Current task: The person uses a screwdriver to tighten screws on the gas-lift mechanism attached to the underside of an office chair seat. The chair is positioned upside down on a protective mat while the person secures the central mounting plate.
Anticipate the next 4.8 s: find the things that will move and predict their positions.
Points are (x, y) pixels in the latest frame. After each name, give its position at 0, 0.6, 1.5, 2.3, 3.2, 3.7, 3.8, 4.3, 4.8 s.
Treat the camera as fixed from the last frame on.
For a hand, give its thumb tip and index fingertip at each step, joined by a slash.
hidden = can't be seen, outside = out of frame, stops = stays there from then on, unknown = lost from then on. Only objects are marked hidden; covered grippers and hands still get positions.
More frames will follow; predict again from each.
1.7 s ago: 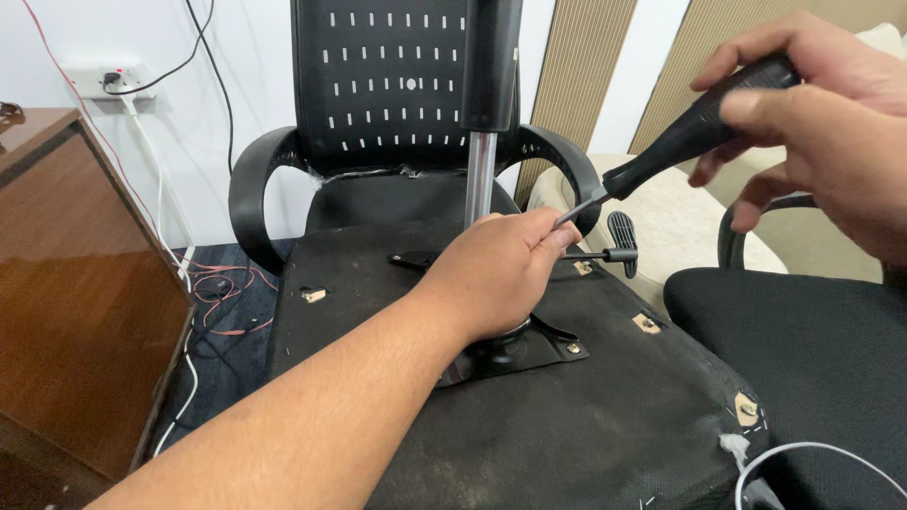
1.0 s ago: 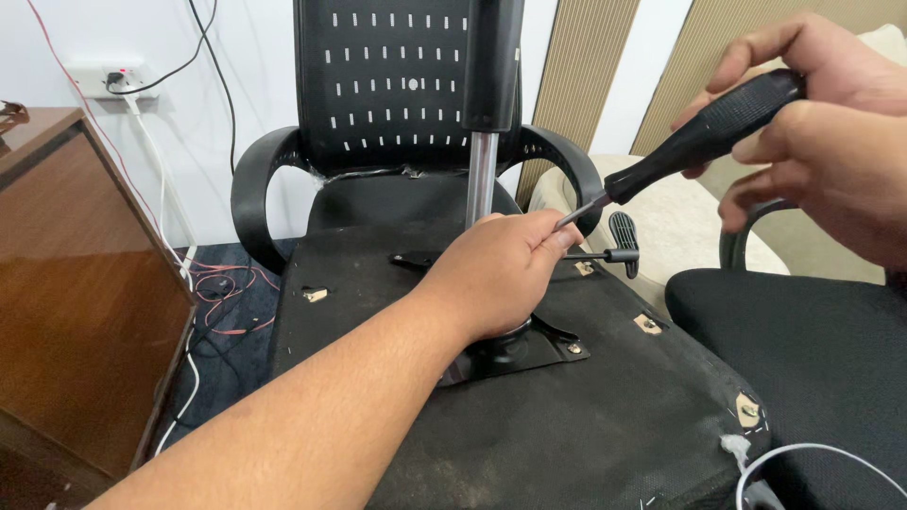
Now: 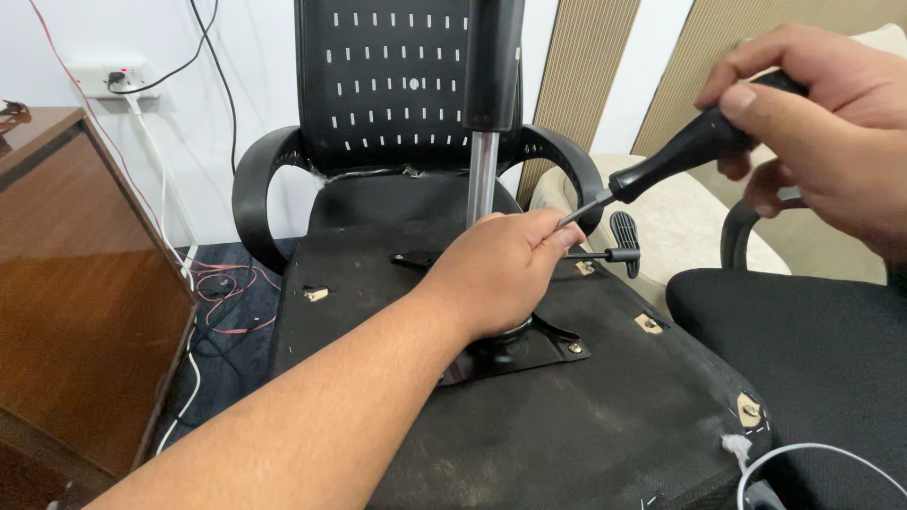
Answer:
right hand: (740, 94)/(712, 98) (753, 99)/(712, 93) (739, 122)/(720, 84) (735, 123)/(718, 111) (726, 116)/(701, 72) (750, 117)/(711, 100) (745, 108)/(705, 116) (724, 113)/(720, 76) (727, 155)/(712, 94)

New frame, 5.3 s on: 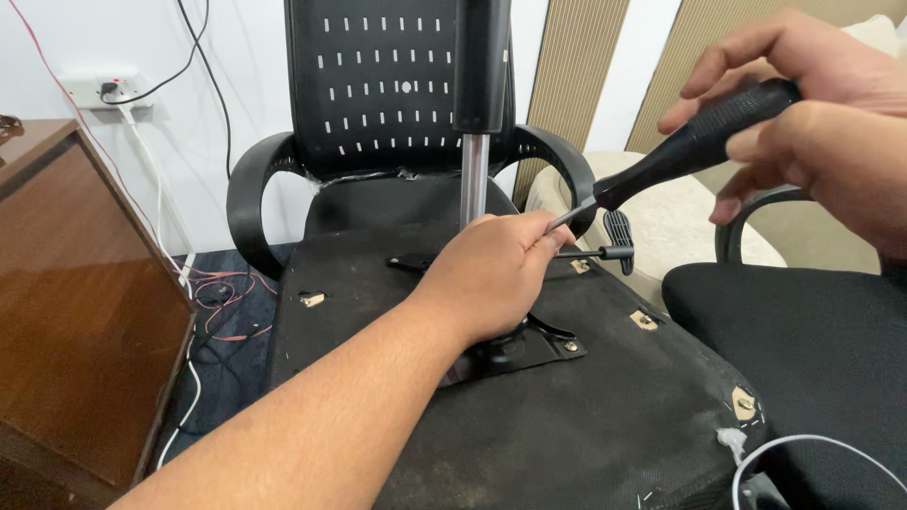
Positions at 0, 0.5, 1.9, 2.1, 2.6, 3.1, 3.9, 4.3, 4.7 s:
black-handled screwdriver: (667, 160) (666, 162) (649, 134) (666, 159) (685, 191) (660, 151) (662, 153) (663, 161) (666, 165)
right hand: (731, 130)/(707, 82) (730, 132)/(705, 84) (730, 127)/(699, 78) (725, 133)/(692, 110) (703, 138)/(704, 134) (726, 121)/(710, 80) (724, 116)/(698, 100) (727, 120)/(690, 118) (732, 127)/(700, 89)

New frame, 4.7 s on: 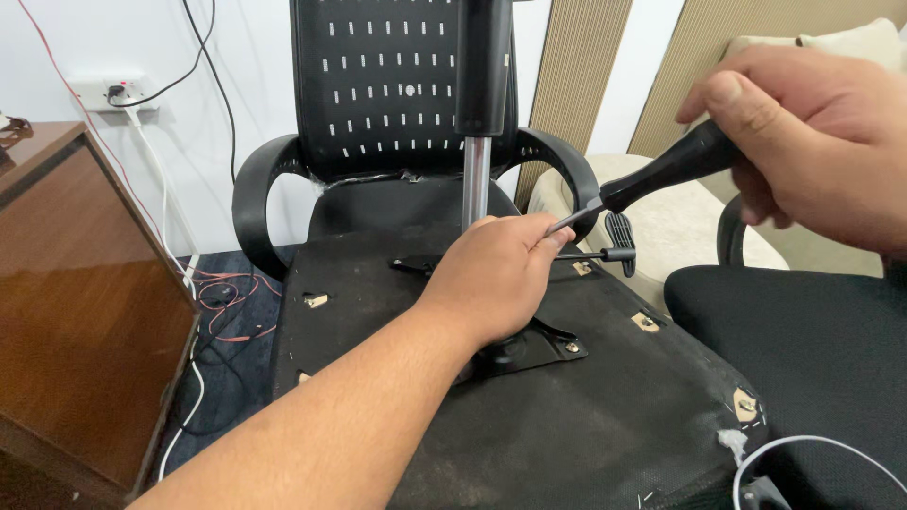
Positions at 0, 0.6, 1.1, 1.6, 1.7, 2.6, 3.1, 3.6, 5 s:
black-handled screwdriver: (669, 167) (667, 148) (671, 157) (671, 156) (671, 151) (680, 172) (665, 155) (648, 127) (664, 144)
left hand: (564, 231)/(557, 255) (554, 226)/(563, 241) (559, 229)/(568, 240) (561, 230)/(559, 256) (562, 228)/(561, 253) (563, 229)/(558, 254) (551, 229)/(564, 233) (551, 226)/(564, 224) (553, 229)/(568, 233)
right hand: (735, 129)/(703, 91) (751, 141)/(715, 67) (744, 111)/(687, 107) (725, 112)/(695, 113) (732, 129)/(705, 100) (753, 97)/(711, 94) (732, 116)/(717, 92) (746, 110)/(740, 111) (725, 100)/(717, 67)

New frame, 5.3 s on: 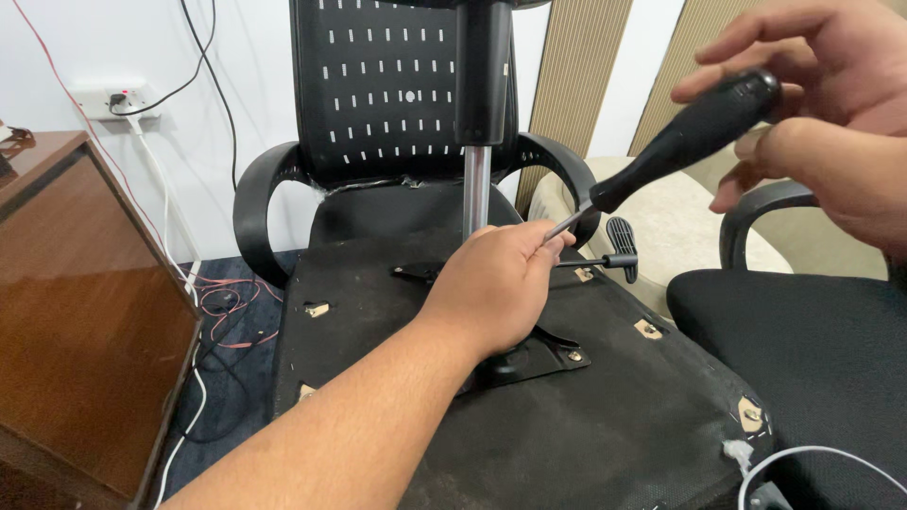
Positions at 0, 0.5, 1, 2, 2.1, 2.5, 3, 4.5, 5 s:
black-handled screwdriver: (659, 156) (660, 171) (659, 172) (665, 173) (665, 175) (673, 189) (664, 163) (663, 169) (657, 155)
right hand: (713, 104)/(696, 95) (730, 113)/(688, 110) (723, 123)/(691, 113) (741, 108)/(710, 85) (731, 121)/(707, 81) (718, 120)/(707, 111) (732, 130)/(709, 85) (747, 126)/(735, 105) (760, 137)/(744, 110)

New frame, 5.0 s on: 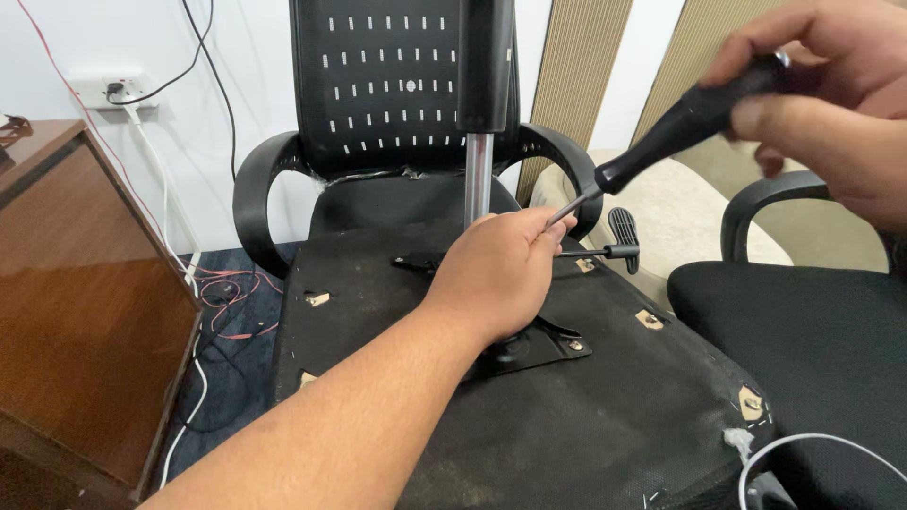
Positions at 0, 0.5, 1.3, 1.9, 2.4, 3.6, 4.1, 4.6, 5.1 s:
left hand: (556, 227)/(568, 225) (557, 223)/(569, 224) (556, 226)/(569, 232) (559, 224)/(567, 244) (558, 225)/(571, 232) (558, 223)/(571, 228) (559, 225)/(568, 236) (558, 226)/(567, 239) (558, 227)/(559, 251)
right hand: (771, 121)/(754, 92) (757, 107)/(759, 126) (764, 97)/(755, 90) (764, 90)/(743, 73) (763, 79)/(740, 60) (778, 86)/(756, 63) (797, 79)/(772, 61) (782, 101)/(759, 68) (735, 88)/(732, 85)

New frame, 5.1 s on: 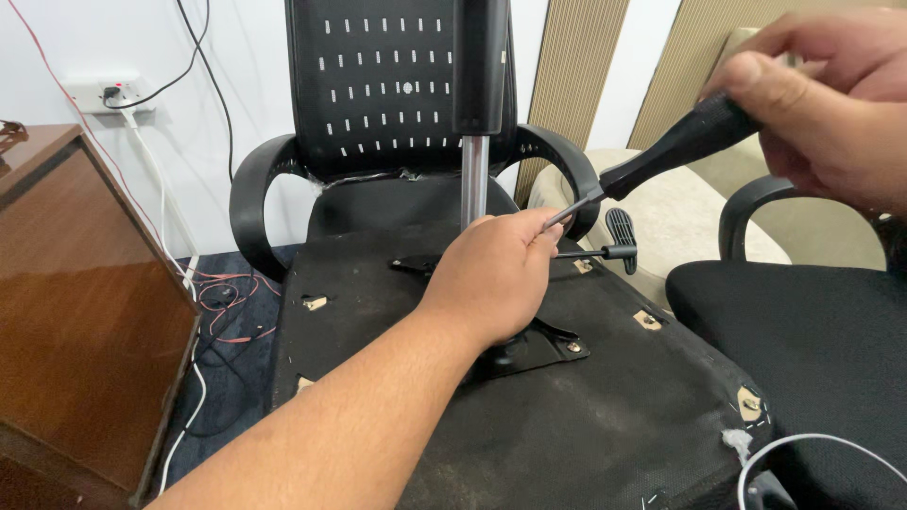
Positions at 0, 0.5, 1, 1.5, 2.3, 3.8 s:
left hand: (554, 228)/(555, 252) (557, 227)/(565, 243) (553, 228)/(567, 233) (558, 231)/(565, 245) (560, 229)/(566, 240) (561, 228)/(570, 237)
right hand: (729, 88)/(727, 85) (714, 111)/(699, 86) (718, 117)/(692, 83) (724, 108)/(693, 111) (727, 106)/(699, 112) (739, 113)/(694, 99)

